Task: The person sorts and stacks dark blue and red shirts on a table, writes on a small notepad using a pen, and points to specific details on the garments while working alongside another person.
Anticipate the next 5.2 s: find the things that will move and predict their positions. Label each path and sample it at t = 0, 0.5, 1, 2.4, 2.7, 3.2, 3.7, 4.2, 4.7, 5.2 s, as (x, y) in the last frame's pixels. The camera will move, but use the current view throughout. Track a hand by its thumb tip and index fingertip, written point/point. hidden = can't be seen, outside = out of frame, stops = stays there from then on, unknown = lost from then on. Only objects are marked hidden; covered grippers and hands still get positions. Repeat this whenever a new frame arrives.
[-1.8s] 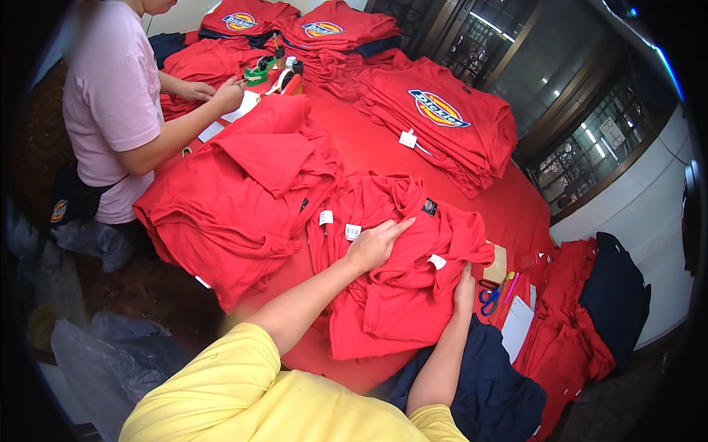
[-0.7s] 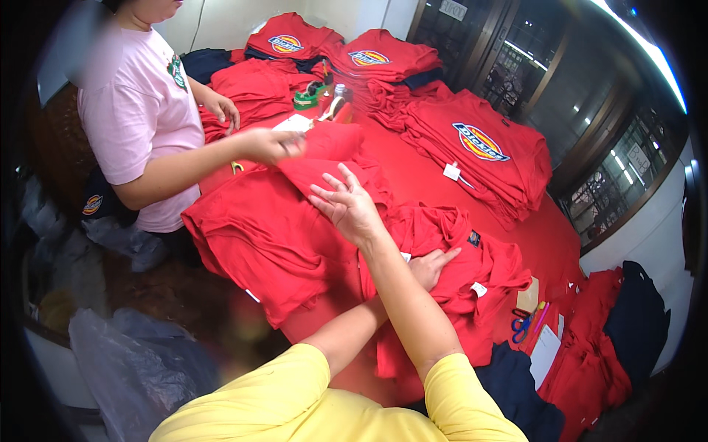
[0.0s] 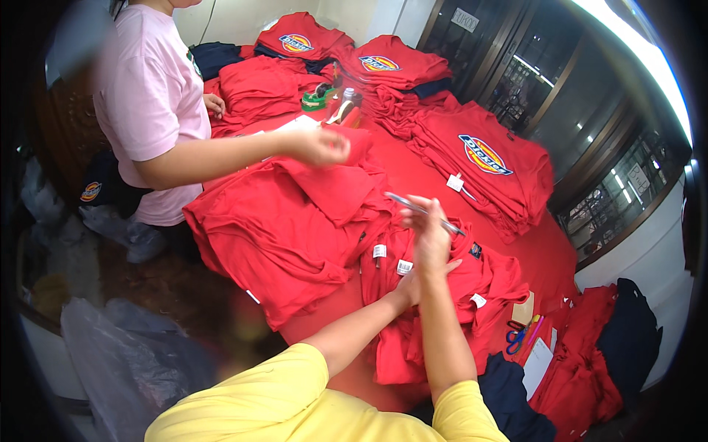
slim gray pen: (425, 213) (470, 297) (466, 304) (524, 347) (525, 347) (524, 345) (565, 336) (521, 374) (523, 374) (522, 379)
right hand: (438, 202)/(413, 199) (471, 285)/(463, 286) (457, 286)/(451, 288) (529, 328)/(523, 323) (528, 327)/(523, 323) (527, 327)/(522, 323) (565, 322)/(557, 324) (513, 374)/(522, 367) stops

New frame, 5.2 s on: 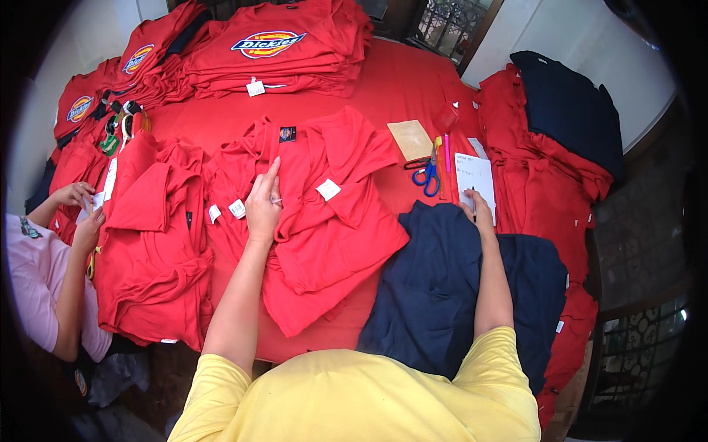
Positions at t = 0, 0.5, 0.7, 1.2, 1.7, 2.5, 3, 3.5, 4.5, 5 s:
slim gray pen: (475, 204) (476, 205) (476, 204) (475, 204) (476, 204) (476, 203) (475, 203) (491, 209) (493, 165) (490, 165)
right hand: (460, 203)/(467, 192) (460, 203)/(467, 192) (460, 203)/(467, 193) (461, 202)/(468, 193) (461, 203)/(468, 193) (462, 202)/(468, 192) (463, 202)/(468, 192) (487, 192)/(481, 194) (485, 157)/(477, 159) (484, 151)/(475, 156)

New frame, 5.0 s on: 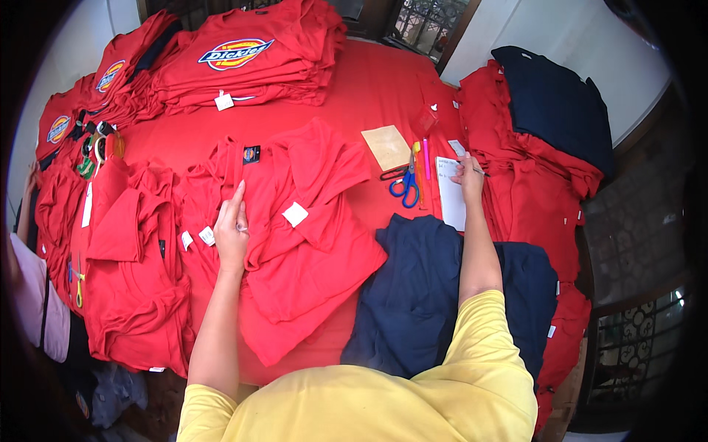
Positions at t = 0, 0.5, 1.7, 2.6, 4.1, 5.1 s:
slim gray pen: (475, 169) (469, 174) (469, 176) (498, 171) (233, 189) (150, 206)
left hand: (240, 207)/(241, 183) (240, 208)/(242, 182) (247, 205)/(246, 182) (242, 206)/(243, 181) (231, 201)/(233, 183) (142, 224)/(143, 215)
right hand: (468, 155)/(459, 160) (458, 162)/(451, 171) (458, 165)/(453, 173) (486, 147)/(476, 148) (220, 219)/(232, 187) (270, 254)/(266, 215)

